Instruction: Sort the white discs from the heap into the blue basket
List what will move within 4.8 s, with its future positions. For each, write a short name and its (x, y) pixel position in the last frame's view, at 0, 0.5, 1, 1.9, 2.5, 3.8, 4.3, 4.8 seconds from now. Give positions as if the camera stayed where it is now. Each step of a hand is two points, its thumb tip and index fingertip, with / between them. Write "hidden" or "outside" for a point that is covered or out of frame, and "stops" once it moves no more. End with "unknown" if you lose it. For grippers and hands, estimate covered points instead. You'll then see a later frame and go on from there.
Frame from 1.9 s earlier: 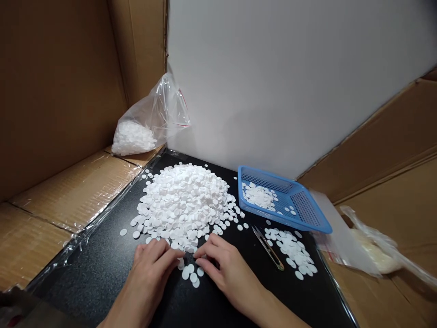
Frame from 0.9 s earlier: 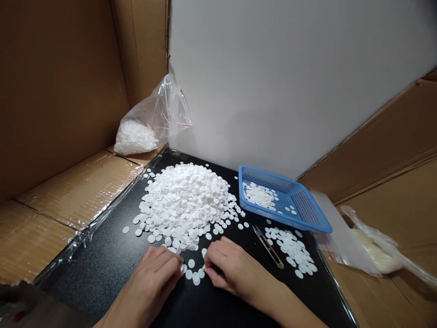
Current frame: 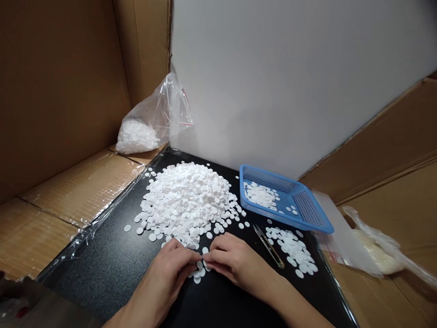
metal thread snips: (269, 247) (269, 247) (269, 247) (269, 247) (269, 247) (269, 247) (269, 247) (265, 232)
left hand: (190, 262)/(202, 265) (180, 260)/(184, 269) (181, 258)/(182, 270) (172, 267)/(174, 278) (177, 271)/(186, 283) (180, 243)/(189, 245) (185, 245)/(193, 245) (205, 243)/(204, 245)
right hand: (206, 261)/(204, 265) (216, 268)/(213, 274) (195, 273)/(193, 263) (198, 271)/(199, 276) (198, 253)/(195, 253) (211, 236)/(206, 242) (212, 240)/(209, 244) (254, 231)/(256, 233)

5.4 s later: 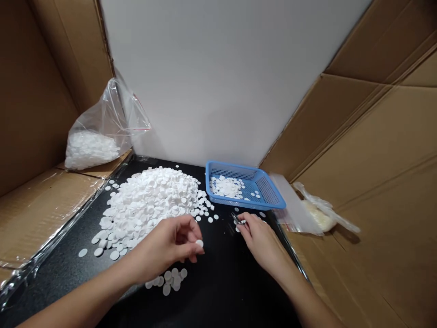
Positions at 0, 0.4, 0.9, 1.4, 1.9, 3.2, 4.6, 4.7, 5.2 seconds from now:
metal thread snips: (240, 223) (222, 229) (216, 237) (216, 238) (219, 238) (229, 230) (233, 240) stops
small white disc: (199, 244) (204, 227) (208, 233) (209, 235) (209, 237) hidden hidden hidden hidden
left hand: (204, 247)/(197, 246) (213, 227)/(208, 229) (218, 232)/(214, 235) (220, 236)/(217, 238) (219, 239)/(214, 238) (126, 275)/(134, 270) (145, 271)/(153, 259) (145, 271)/(153, 258) (142, 270)/(149, 256)
right hand: (240, 225)/(236, 224) (223, 233)/(211, 216) (221, 239)/(208, 222) (222, 239)/(207, 224) (221, 238)/(209, 227) (228, 226)/(227, 219) (180, 255)/(177, 259) (178, 253)/(172, 254) (176, 258)/(171, 262)

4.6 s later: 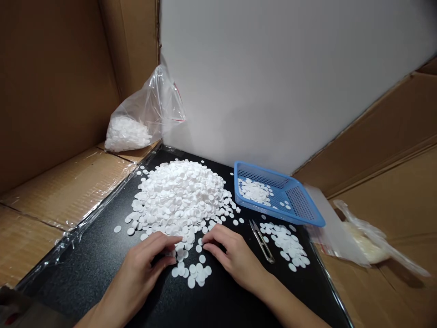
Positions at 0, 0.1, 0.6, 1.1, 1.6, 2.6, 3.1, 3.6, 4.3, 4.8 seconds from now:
left hand: (172, 253)/(182, 244) (173, 254)/(182, 243) (171, 252)/(178, 240) (166, 247)/(171, 239) (169, 252)/(169, 257) (169, 257)/(177, 257) (176, 244)/(182, 246) (178, 234)/(184, 239) (179, 234)/(182, 242) (175, 242)/(178, 251)
right hand: (205, 245)/(202, 249) (203, 243)/(198, 243) (200, 248)/(197, 250) (198, 262)/(202, 265) (186, 256)/(187, 260) (195, 245)/(190, 245) (198, 248)/(198, 252) (208, 240)/(208, 244) (200, 243)/(201, 248) (203, 241)/(205, 245)

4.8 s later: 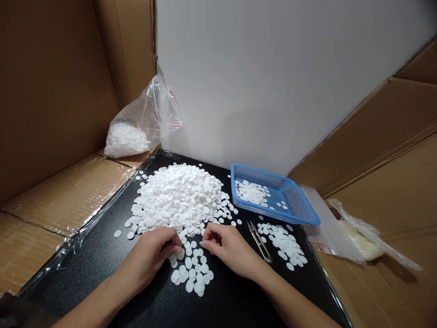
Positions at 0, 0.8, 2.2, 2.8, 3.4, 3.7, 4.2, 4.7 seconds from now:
left hand: (174, 245)/(178, 254) (178, 244)/(183, 253) (180, 250)/(189, 259) (172, 266)/(179, 273) (170, 265)/(177, 265) (168, 255)/(175, 254) (177, 246)/(178, 253) (179, 249)/(175, 264)
right hand: (202, 244)/(204, 248) (207, 237)/(202, 244) (210, 249)/(209, 251) (201, 253)/(199, 260) (195, 252)/(189, 249) (191, 255)/(184, 255) (194, 243)/(188, 241) (195, 232)/(193, 238)

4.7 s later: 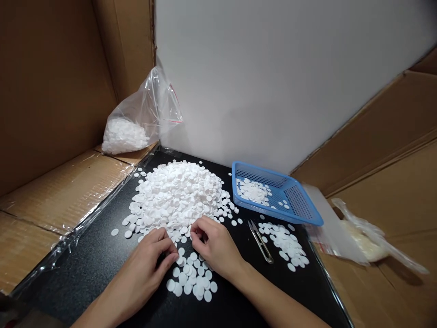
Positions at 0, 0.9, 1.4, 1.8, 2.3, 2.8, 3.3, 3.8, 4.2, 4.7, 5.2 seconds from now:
small white disc: hidden hidden hidden hidden hidden hidden (184, 246) (184, 246) (184, 246) (184, 247) (190, 260)
left hand: (178, 248)/(174, 264) (170, 251)/(170, 262) (173, 246)/(181, 249) (170, 252)/(173, 260) (173, 253)/(178, 256) (171, 257)/(174, 261) (171, 262)/(176, 273) (163, 255)/(177, 249) (171, 264)/(189, 254) (175, 257)/(186, 250) (193, 254)/(194, 236)
right hand: (195, 232)/(192, 238) (192, 233)/(190, 241) (197, 239)/(197, 241) (199, 246)/(197, 251) (192, 252)/(191, 252) (195, 251)/(194, 249) (202, 241)/(204, 246) (202, 249)/(201, 250) (210, 247)/(211, 251) (200, 248)/(203, 251) (189, 257)/(197, 253)

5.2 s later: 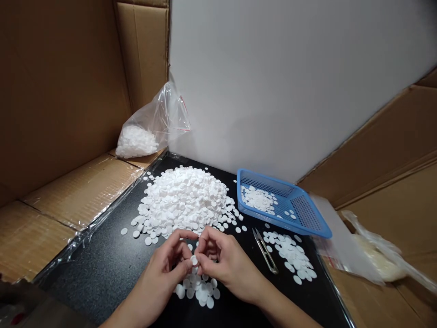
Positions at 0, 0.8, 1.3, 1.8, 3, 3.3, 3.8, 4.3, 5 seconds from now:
left hand: (198, 254)/(199, 238) (169, 255)/(178, 252) (175, 249)/(186, 249) (180, 241)/(187, 244) (184, 244)/(186, 252) (193, 247)/(197, 250) (186, 251)/(192, 257) (191, 246)/(193, 254) (191, 244)/(194, 253)
right hand: (194, 257)/(201, 254) (192, 261)/(185, 255) (199, 236)/(198, 238) (207, 233)/(206, 235) (204, 242)/(197, 239) (204, 245)/(205, 247) (211, 257)/(215, 250) (221, 258)/(223, 254) (214, 246)/(215, 250)

